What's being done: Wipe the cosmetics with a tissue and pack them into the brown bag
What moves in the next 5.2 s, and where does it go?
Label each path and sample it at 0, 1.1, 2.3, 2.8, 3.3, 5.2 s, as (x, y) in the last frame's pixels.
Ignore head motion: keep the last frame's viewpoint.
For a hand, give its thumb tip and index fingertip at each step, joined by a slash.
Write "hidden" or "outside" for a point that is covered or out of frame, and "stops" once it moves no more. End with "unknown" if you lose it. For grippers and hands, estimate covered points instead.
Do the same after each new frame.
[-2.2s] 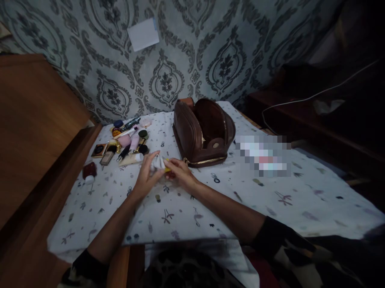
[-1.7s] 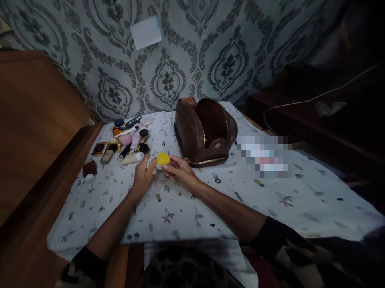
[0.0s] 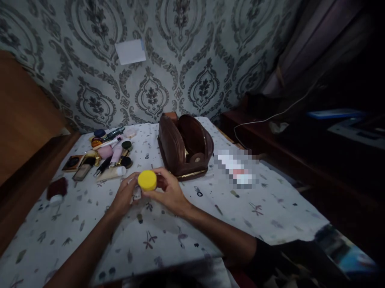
left hand: (140, 174)/(145, 177) (148, 180)/(151, 183) stops
right hand: (141, 193)/(148, 174) (186, 161)/(183, 156) unknown

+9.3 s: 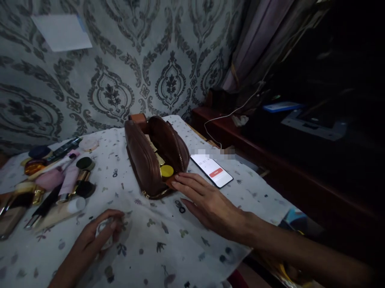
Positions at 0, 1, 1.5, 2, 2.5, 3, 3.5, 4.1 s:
white tissue: (106, 234) (94, 244) (86, 215) (88, 166) (89, 141) (84, 157) (59, 220) hidden
round pink cosmetic jar: (89, 144) (89, 144) (89, 144) (90, 146) (92, 148) (94, 152) (106, 207) (101, 221)
left hand: (118, 215)/(123, 215) (110, 223)/(118, 220) (85, 212)/(95, 208) (93, 142)/(89, 138) (94, 141)/(90, 138) (97, 159)/(89, 144) (77, 206)/(86, 193) (86, 210)/(101, 204)
right hand: (185, 197)/(168, 183) (97, 237)/(98, 244) (86, 205)/(94, 202) (92, 208)/(92, 213) (96, 209)/(92, 215) (97, 187)/(97, 187) (101, 219)/(107, 203) (100, 240)/(95, 213)

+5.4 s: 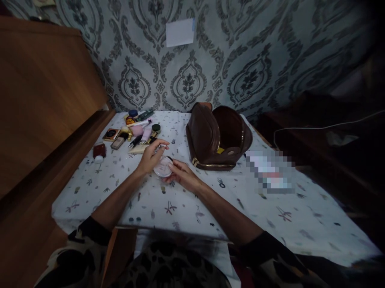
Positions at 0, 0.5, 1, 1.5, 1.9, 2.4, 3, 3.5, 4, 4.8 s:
white tissue: (158, 151) (166, 168) (167, 166) (160, 154) (169, 158) (167, 151) (169, 161) (168, 159) (174, 149) (177, 154)
round pink cosmetic jar: (164, 167) (174, 153) (177, 150) (169, 157) (178, 157) (177, 154) (181, 154) (181, 156) (179, 160) (178, 159)
left hand: (165, 146)/(168, 144) (168, 147)/(168, 145) (170, 157)/(169, 151) (159, 142)/(161, 140) (174, 154)/(173, 143) (168, 147)/(169, 140) (171, 153)/(170, 144) (170, 152)/(169, 146) (173, 152)/(177, 142) (182, 169)/(185, 147)
right hand: (168, 164)/(166, 167) (180, 151)/(176, 152) (183, 149)/(177, 150) (175, 155)/(171, 156) (181, 152)/(180, 146) (181, 152)/(182, 148) (173, 158)/(183, 143) (172, 161)/(182, 144) (170, 166)/(177, 150) (181, 153)/(176, 155)

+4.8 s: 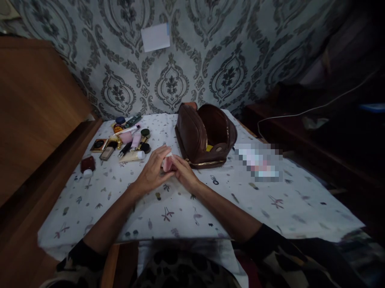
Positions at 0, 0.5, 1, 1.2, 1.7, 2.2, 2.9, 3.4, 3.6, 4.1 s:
white tissue: (167, 158) (162, 151) (154, 158) (155, 157) (158, 155) (162, 159) (165, 157) (159, 159) (157, 160) (159, 164)
left hand: (174, 173)/(174, 150) (167, 164)/(161, 148) (158, 155)/(158, 148) (160, 155)/(160, 148) (159, 160)/(160, 145) (161, 159)/(167, 155) (159, 161)/(166, 159) (161, 157)/(162, 154) (159, 156)/(159, 153) (158, 155)/(158, 150)
right hand: (170, 156)/(167, 159) (170, 157)/(168, 160) (164, 168)/(165, 154) (163, 168)/(166, 153) (164, 167)/(173, 154) (160, 176)/(167, 162) (163, 169)/(172, 157) (164, 167)/(174, 147) (163, 165)/(173, 146) (173, 157)/(175, 149)

